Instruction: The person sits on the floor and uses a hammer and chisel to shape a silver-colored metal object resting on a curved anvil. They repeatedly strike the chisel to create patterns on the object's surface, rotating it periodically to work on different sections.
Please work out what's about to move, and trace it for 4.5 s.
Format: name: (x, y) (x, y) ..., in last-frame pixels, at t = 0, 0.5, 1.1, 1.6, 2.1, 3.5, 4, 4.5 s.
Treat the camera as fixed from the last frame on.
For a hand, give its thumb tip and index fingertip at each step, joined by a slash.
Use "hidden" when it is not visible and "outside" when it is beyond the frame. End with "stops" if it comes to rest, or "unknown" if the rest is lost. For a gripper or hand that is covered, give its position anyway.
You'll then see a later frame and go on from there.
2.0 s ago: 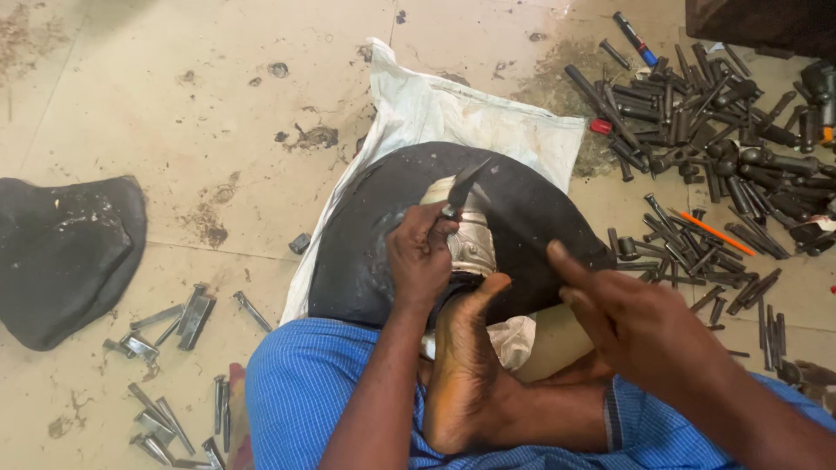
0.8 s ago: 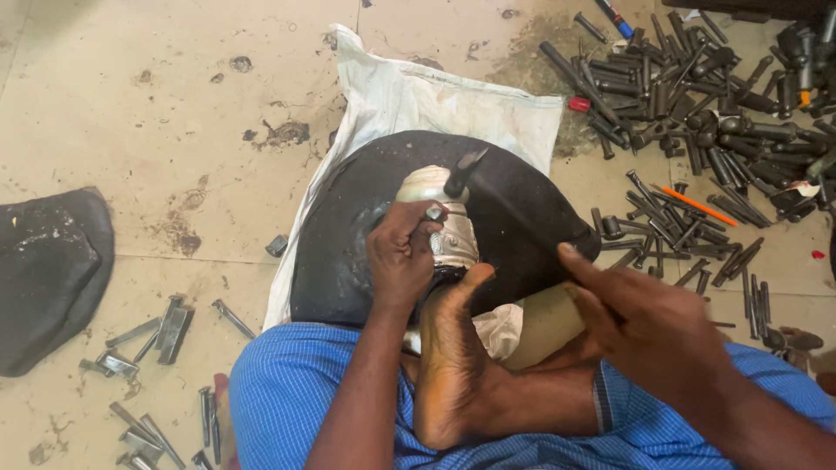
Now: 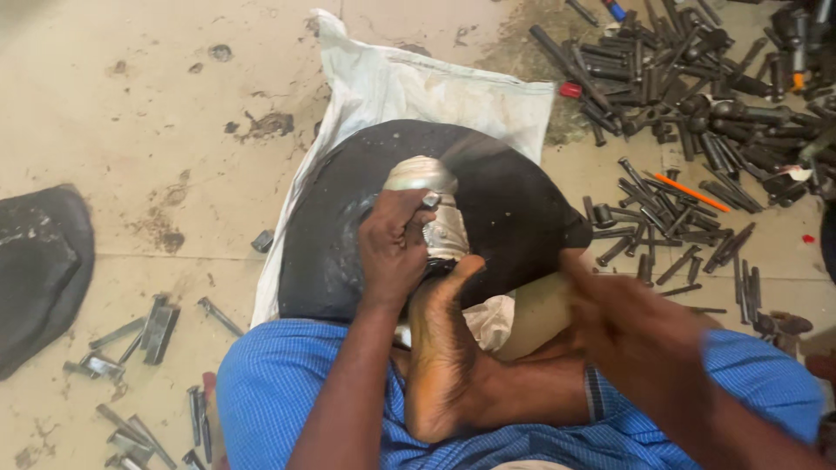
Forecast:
hammer with dark handle: (529, 209) (590, 221) (575, 238) (577, 248) (547, 286) hidden hidden (547, 257)
square-headed steel chisel: (428, 202) (440, 207) (448, 208) (324, 190) (291, 266) (100, 448) outside hidden
round-headed steel chisel: (103, 366) (103, 366) (103, 366) (103, 366) (103, 366) (103, 366) (103, 366) (205, 296)
left hand: (428, 209)/(429, 194) (431, 214)/(437, 198) (437, 219)/(448, 200) (338, 195)/(344, 189) (308, 262)/(303, 256) (120, 437)/(52, 425) outside (84, 341)/(55, 328)
right hand: (582, 289)/(589, 250) (591, 296)/(601, 260) (579, 308)/(592, 272) (581, 322)/(594, 284) (556, 328)/(557, 299) unknown

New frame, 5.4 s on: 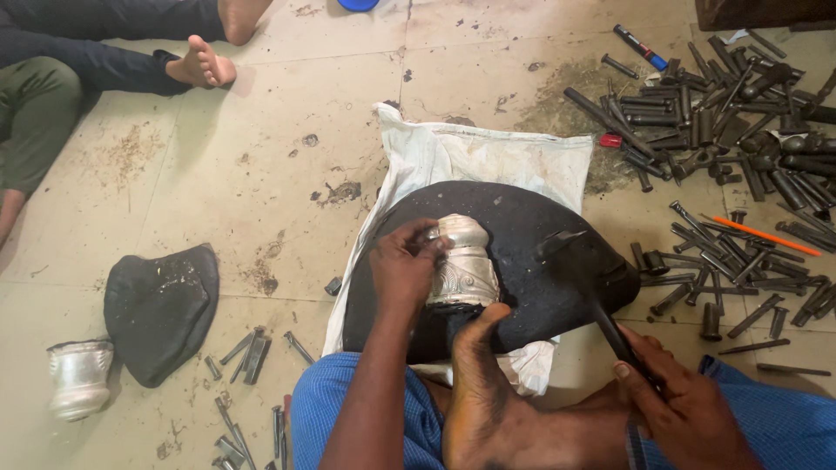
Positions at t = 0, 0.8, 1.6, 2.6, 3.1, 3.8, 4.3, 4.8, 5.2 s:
hammer with dark handle: (604, 320) (619, 125) (521, 221) (529, 251) (562, 228) (572, 279) (583, 290) (603, 268) (750, 300)
round-headed steel chisel: (431, 238) (435, 241) (439, 245) (453, 251) (457, 255) (459, 258) (463, 260) (466, 251) (468, 259)
left hand: (443, 242)/(435, 228) (449, 246)/(432, 218) (455, 250)/(436, 221) (462, 262)/(445, 234) (458, 265)/(451, 239) (441, 265)/(452, 209) (456, 268)/(469, 214) (454, 262)/(470, 206) (465, 274)/(472, 216)
right hand: (621, 370)/(621, 333) (651, 229)/(648, 155) (588, 274)/(566, 228) (609, 312)/(591, 267) (608, 314)/(599, 257) (591, 348)/(594, 299) (611, 366)/(614, 314) (614, 358)/(625, 305) (671, 355)/(694, 300)

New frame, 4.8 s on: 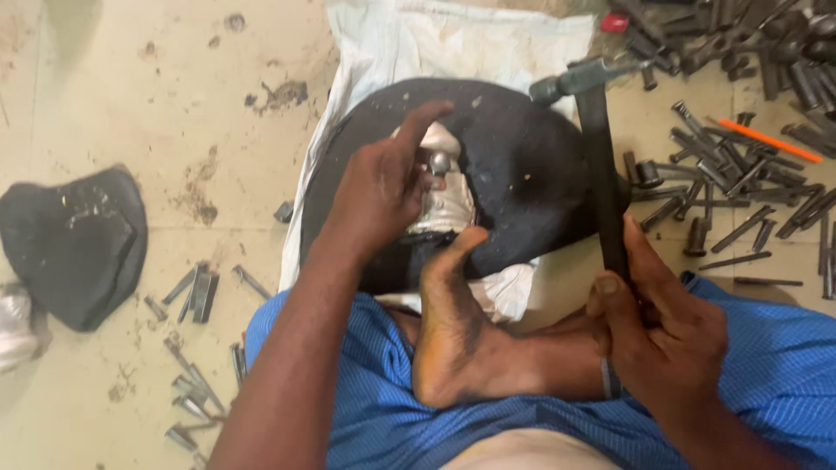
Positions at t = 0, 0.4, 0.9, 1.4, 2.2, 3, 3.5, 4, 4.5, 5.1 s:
hammer with dark handle: (604, 183) (796, 220) (777, 193) (647, 159) (540, 178) (538, 161) (536, 205) (556, 194) (627, 11) (456, 46)
round-headed steel chisel: (438, 164) (440, 174) (436, 172) (435, 174) (422, 166) (424, 168) (416, 166) (385, 147) stops
left hand: (424, 178)/(445, 103) (437, 193)/(446, 117) (430, 183)/(441, 120) (425, 183)/(432, 132) (417, 181)/(411, 134) (420, 185)/(412, 136) (409, 184)/(407, 134) (400, 154)/(390, 130) (398, 159)/(381, 125) (402, 162)/(378, 124)
right hand: (605, 285)/(625, 226) (680, 285)/(721, 221) (710, 285)/(730, 244) (602, 272)/(633, 219) (568, 266)/(572, 213) (568, 254)/(572, 199) (570, 280)/(574, 227) (583, 266)/(585, 209) (662, 115)/(663, 33) (523, 166)/(498, 109)

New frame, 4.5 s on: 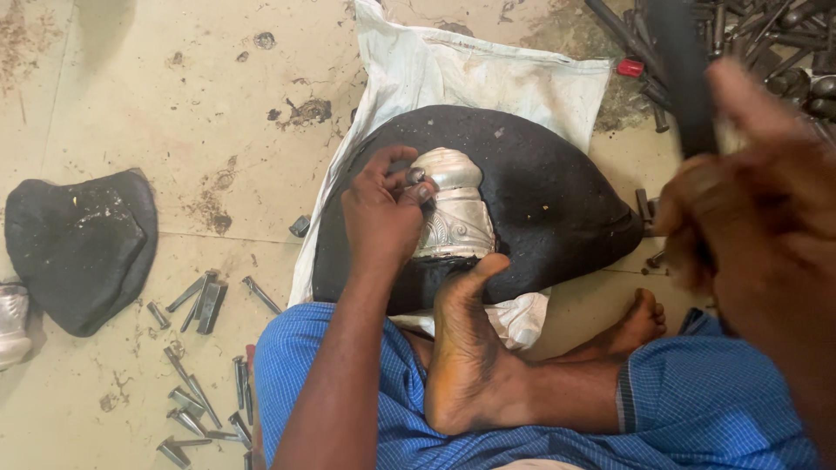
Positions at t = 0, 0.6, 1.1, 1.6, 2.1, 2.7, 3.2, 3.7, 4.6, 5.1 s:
hammer with dark handle: (682, 78) (511, 93) (574, 120) (570, 197) (563, 243) (588, 265) (616, 307) (618, 302) hidden hidden
round-headed steel chisel: (415, 178) (421, 179) (434, 184) (449, 195) (457, 204) (346, 193) (339, 213) (344, 209) (160, 433) hidden
left hand: (429, 188)/(415, 155) (433, 192)/(413, 154) (442, 194)/(426, 155) (443, 204)/(444, 166) (438, 212)/(455, 173) (363, 199)/(329, 168) (341, 208)/(326, 197) (345, 205)/(335, 194) (175, 425)/(156, 421) outside
right hand: (712, 176)/(715, 101) (568, 210)/(546, 154) (595, 238)/(587, 176) (602, 297)/(601, 237) (601, 324)/(602, 270) (616, 340)/(611, 302) (643, 359)/(649, 335) (633, 349)/(642, 326) unknown

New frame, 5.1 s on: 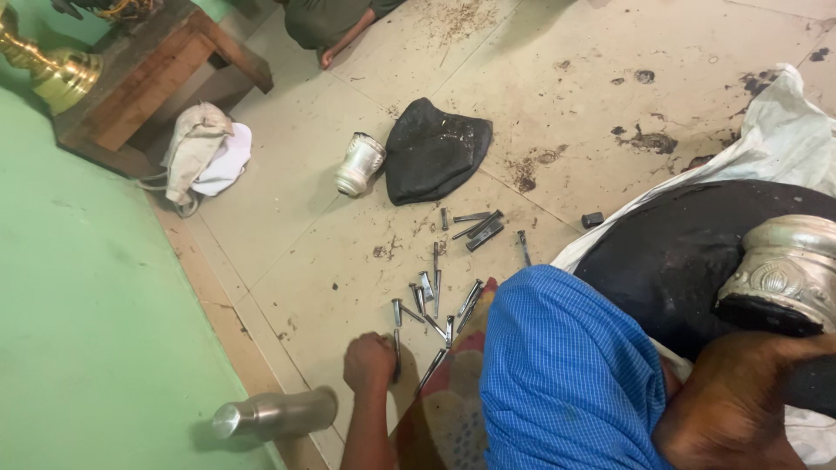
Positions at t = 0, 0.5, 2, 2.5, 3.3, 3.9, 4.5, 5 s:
square-headed steel chisel: hidden hidden (804, 247) (820, 252) (828, 261) outside outside outside
left hand: (385, 334)/(384, 335) (434, 271)/(425, 264) (809, 261)/(817, 242) (809, 263)/(830, 239) (811, 267)/outside (817, 268)/outside (814, 277)/outside (806, 282)/outside

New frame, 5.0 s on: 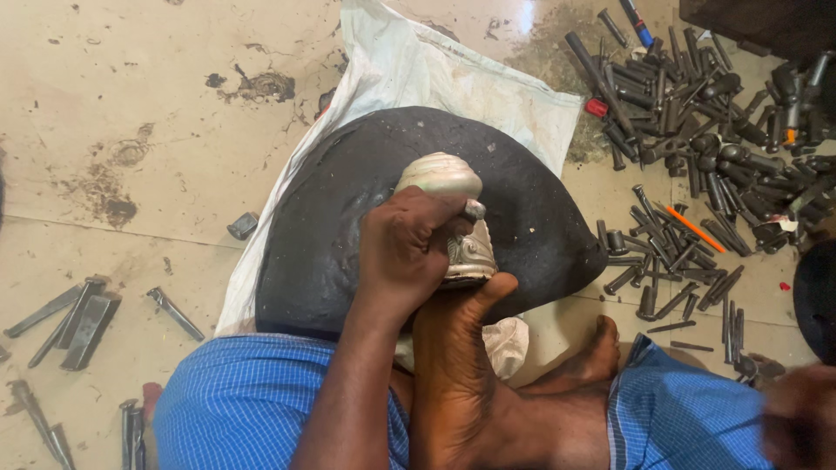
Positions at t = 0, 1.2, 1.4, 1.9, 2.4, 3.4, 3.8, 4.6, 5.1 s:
hammer with dark handle: hidden (619, 272) (667, 272) (806, 273) (730, 259) (579, 246) (660, 305) (799, 355) (787, 397)
square-headed steel chisel: (472, 211) (479, 216) (487, 224) (489, 224) (384, 176) (332, 199) (396, 239) (407, 235) (393, 220)
left hand: (444, 226)/(473, 199) (459, 234)/(478, 208) (462, 239)/(481, 213) (468, 237)/(485, 218) (397, 179)/(399, 173) (355, 213)/(348, 196) (401, 244)/(403, 229) (399, 232)/(405, 215) (390, 225)/(395, 204)
right hand: (747, 385)/(785, 340) (642, 365)/(661, 326) (735, 392)/(761, 359) (707, 385)/(728, 352) (671, 350)/(668, 340) (598, 352)/(602, 313) (671, 422)/(689, 373) (756, 414)/(755, 367) (802, 396)/(725, 397)

